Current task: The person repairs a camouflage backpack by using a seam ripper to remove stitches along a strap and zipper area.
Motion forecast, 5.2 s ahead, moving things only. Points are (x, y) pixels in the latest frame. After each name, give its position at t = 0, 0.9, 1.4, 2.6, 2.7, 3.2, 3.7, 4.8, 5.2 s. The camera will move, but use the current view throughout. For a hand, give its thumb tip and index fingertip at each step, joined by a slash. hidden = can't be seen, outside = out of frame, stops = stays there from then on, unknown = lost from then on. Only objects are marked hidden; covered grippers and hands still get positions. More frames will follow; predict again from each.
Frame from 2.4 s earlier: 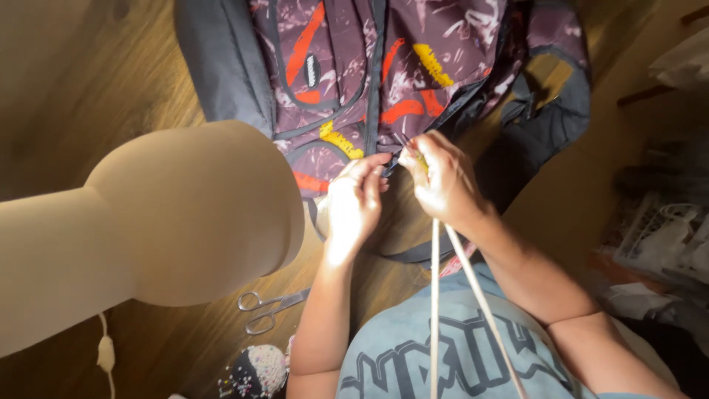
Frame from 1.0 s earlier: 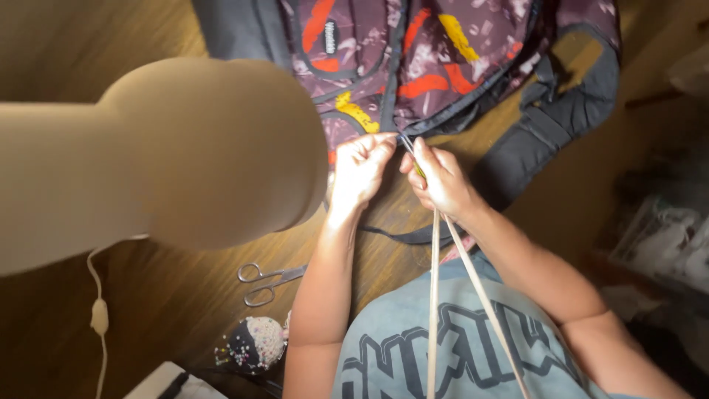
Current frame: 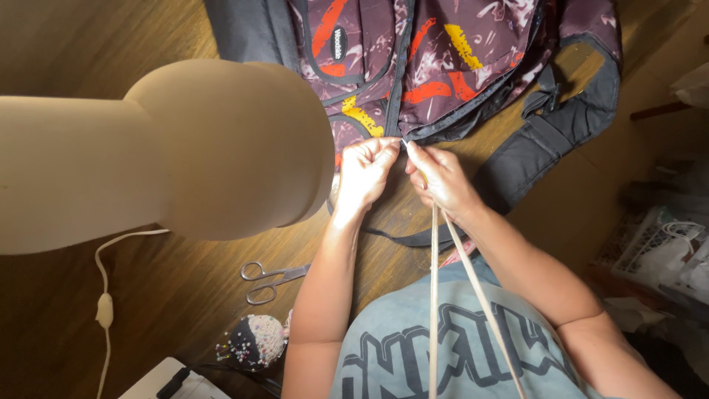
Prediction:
purple camouflage backpack: (412, 39) (413, 28) (415, 33) (410, 40) (412, 38) (415, 41) (408, 48) (431, 37) (412, 47)
yellow-green thread snips: (419, 167) (457, 131) (435, 184) (414, 174) (417, 172) (429, 243) stops
left hand: (395, 146)/(399, 154) (394, 152)/(398, 146) (391, 149)/(397, 157) (389, 149)/(393, 157) (390, 154)/(392, 159) (438, 200)/(443, 194) (391, 164)/(405, 126) (380, 153)/(375, 148) (370, 146)/(368, 133)
right hand: (413, 142)/(407, 170) (429, 126)/(436, 136) (439, 158)/(413, 177) (404, 153)/(399, 173) (408, 152)/(404, 174) (430, 169)/(423, 148) (434, 148)/(439, 135) (427, 117)/(423, 123) (389, 140)/(403, 139)

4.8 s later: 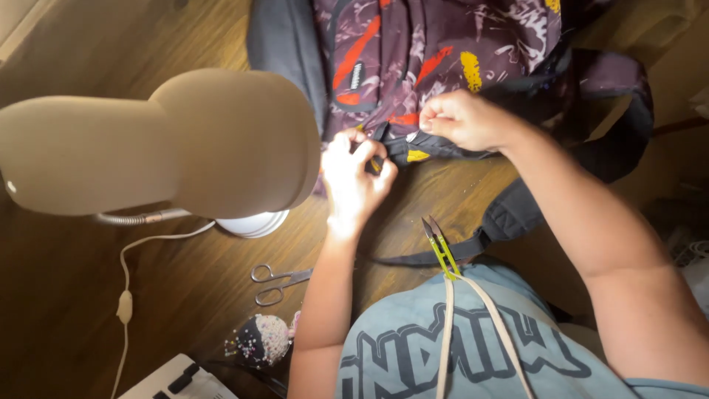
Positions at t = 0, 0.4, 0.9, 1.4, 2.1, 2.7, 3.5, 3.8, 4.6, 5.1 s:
purple camouflage backpack: (427, 58) (411, 68) (414, 71) (412, 71) (406, 69) stops
yellow-green thread snips: (442, 248) (442, 248) (442, 248) (442, 248) (415, 176) (416, 160) (409, 157) (414, 169) (414, 179) (412, 168)
left hand: (385, 160)/(380, 156) (377, 157)/(375, 145) (388, 167)/(381, 152) (382, 156)/(381, 153) (373, 146)/(378, 146) (373, 140)/(373, 149) (374, 144)/(376, 146) (376, 145)/(379, 144) (372, 139)/(378, 139) (376, 144)/(381, 144)
right hand: (428, 128)/(424, 134) (394, 149)/(407, 148) (407, 153)/(409, 154) (410, 143)/(416, 135) (408, 175)/(406, 184) (411, 160)/(417, 166) (403, 156)/(412, 164) (405, 151)/(403, 184) (405, 161)/(406, 181) (396, 169)/(404, 187)

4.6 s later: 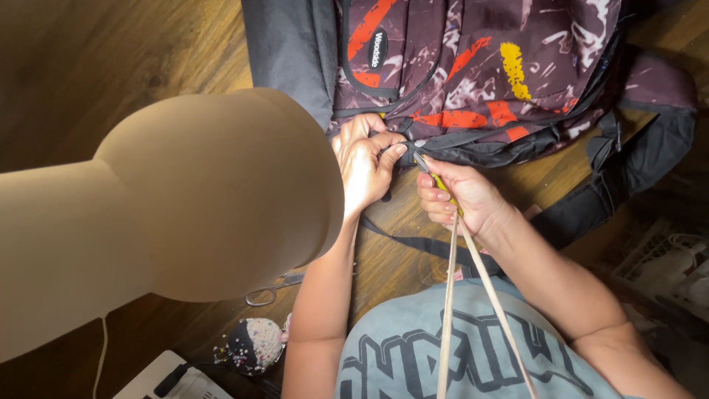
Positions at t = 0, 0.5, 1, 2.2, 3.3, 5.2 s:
yellow-green thread snips: (438, 182) (441, 174) (438, 175) (437, 190) (447, 170) (445, 190)
left hand: (404, 143)/(410, 142) (407, 147)/(412, 147) (402, 148)/(412, 143) (401, 149)/(417, 143) (407, 153)/(415, 151) (288, 306)/(288, 301)
right hand: (429, 159)/(428, 184) (423, 174)/(430, 196) (430, 165)/(427, 188) (430, 161)/(425, 189) (426, 169)/(448, 194) (432, 157)/(415, 181)

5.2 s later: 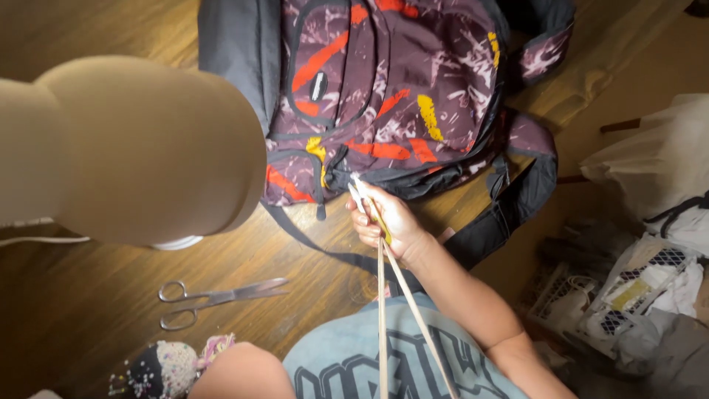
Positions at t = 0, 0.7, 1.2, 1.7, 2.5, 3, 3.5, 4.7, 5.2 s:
yellow-green thread snips: (373, 214) (368, 213) (376, 205) (373, 194) (391, 199) (407, 181) (381, 212) (377, 178) (374, 182)
right hand: (364, 184)/(347, 205) (359, 185)/(343, 207) (376, 182)/(363, 205) (360, 201)/(369, 181) (371, 173)/(378, 201) (386, 167)/(393, 179) (368, 208)/(366, 213) (367, 180)/(361, 176) (359, 180)/(363, 194)

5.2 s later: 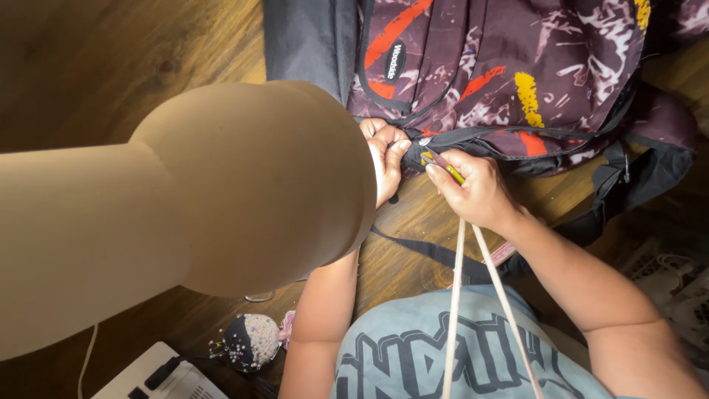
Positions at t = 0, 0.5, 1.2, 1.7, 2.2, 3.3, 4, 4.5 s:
yellow-green thread snips: (450, 170) (452, 166) (449, 164) (440, 183) (437, 191) (436, 210) (436, 171) (440, 165)
left hand: (408, 141)/(404, 151) (406, 141)/(408, 149) (408, 146)/(411, 150) (407, 143)/(414, 148) (409, 147)/(416, 151) (419, 173)/(414, 173) (410, 174)/(405, 141) (402, 166)/(406, 163)
right hand: (433, 167)/(436, 182) (448, 169)/(454, 187) (439, 167)/(443, 179) (437, 161)/(431, 190) (434, 167)/(430, 196) (436, 186)/(423, 214) (435, 174)/(432, 158) (440, 166)/(442, 145)

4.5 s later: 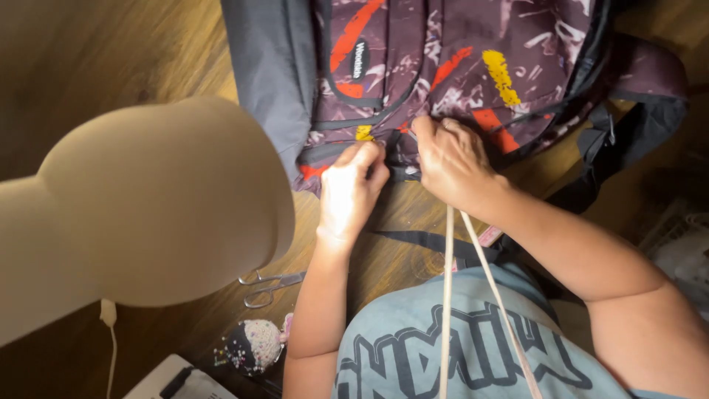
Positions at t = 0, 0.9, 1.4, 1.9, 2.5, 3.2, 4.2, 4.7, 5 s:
purple camouflage backpack: (443, 63) (430, 55) (432, 54) (430, 53) (433, 52) (433, 53) (436, 47) (446, 36) (446, 33)
yellow-green thread snips: (416, 155) (418, 139) (419, 142) (410, 122) (440, 184) (449, 169) (430, 163) (429, 153) (422, 154)
left hand: (379, 161)/(381, 158) (362, 150)/(356, 141) (365, 170)/(373, 163) (375, 134)/(373, 128) (365, 126)/(368, 122) (387, 154)/(377, 137) (379, 133)/(381, 143) (359, 158)/(360, 165) (354, 179)/(356, 184)
right hand: (421, 155)/(418, 135) (403, 136)/(398, 122) (397, 137)/(393, 123) (373, 111)/(392, 94) (402, 142)/(418, 176) (421, 136)/(440, 151) (428, 142)/(416, 173) (421, 132)/(416, 167) (415, 134)/(409, 163)

